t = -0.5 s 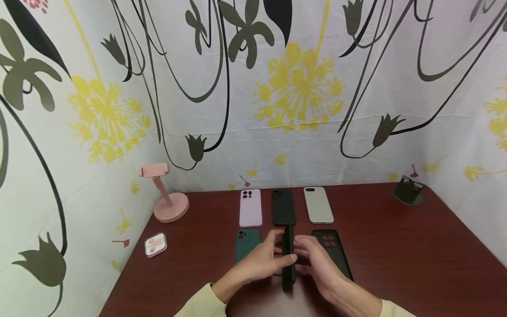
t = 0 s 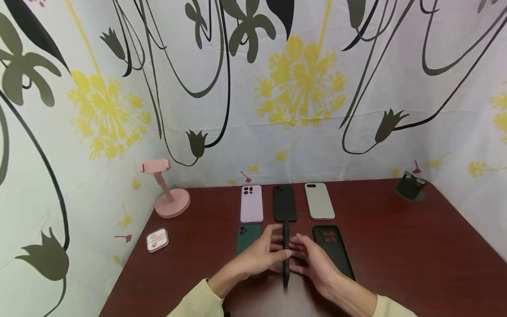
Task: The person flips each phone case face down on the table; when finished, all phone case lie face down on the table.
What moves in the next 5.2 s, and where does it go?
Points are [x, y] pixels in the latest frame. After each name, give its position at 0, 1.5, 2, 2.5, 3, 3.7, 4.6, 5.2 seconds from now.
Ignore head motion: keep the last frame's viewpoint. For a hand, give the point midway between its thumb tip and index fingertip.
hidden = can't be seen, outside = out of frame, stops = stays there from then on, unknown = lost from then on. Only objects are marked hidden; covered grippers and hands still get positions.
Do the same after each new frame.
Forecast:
left hand: [291, 238] [279, 235] [279, 238] [279, 240] [280, 241] [280, 242] [303, 230] [326, 238]
right hand: [298, 236] [302, 240] [302, 238] [300, 237] [301, 240] [299, 244] [321, 230] [348, 228]

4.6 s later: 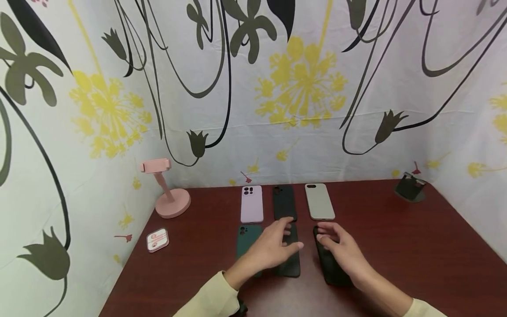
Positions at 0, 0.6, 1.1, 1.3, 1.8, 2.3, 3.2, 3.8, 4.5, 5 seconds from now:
black phone case with cartoon print: [333, 255] [333, 255] [337, 256] [337, 256] [338, 254] [336, 251] [327, 249] [322, 249] [318, 249] [319, 246]
left hand: [303, 230] [326, 238] [332, 242] [332, 243] [334, 242] [336, 240] [334, 240] [326, 239] [316, 241] [315, 239]
right hand: [321, 230] [348, 228] [349, 236] [349, 236] [349, 232] [352, 227] [338, 232] [334, 237] [332, 240] [337, 239]

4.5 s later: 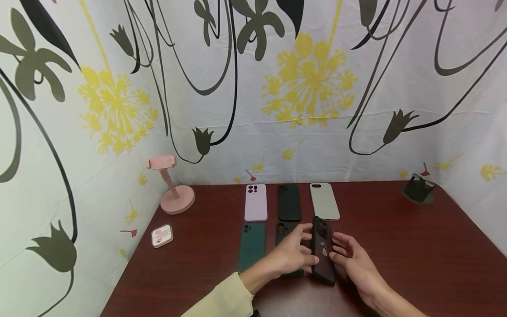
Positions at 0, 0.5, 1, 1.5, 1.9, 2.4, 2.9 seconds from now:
black phone case with cartoon print: [322, 250] [324, 246] [332, 247] [336, 250] stops
right hand: [337, 241] [342, 240] [348, 239] [352, 242] [353, 241] [351, 241] [349, 243]

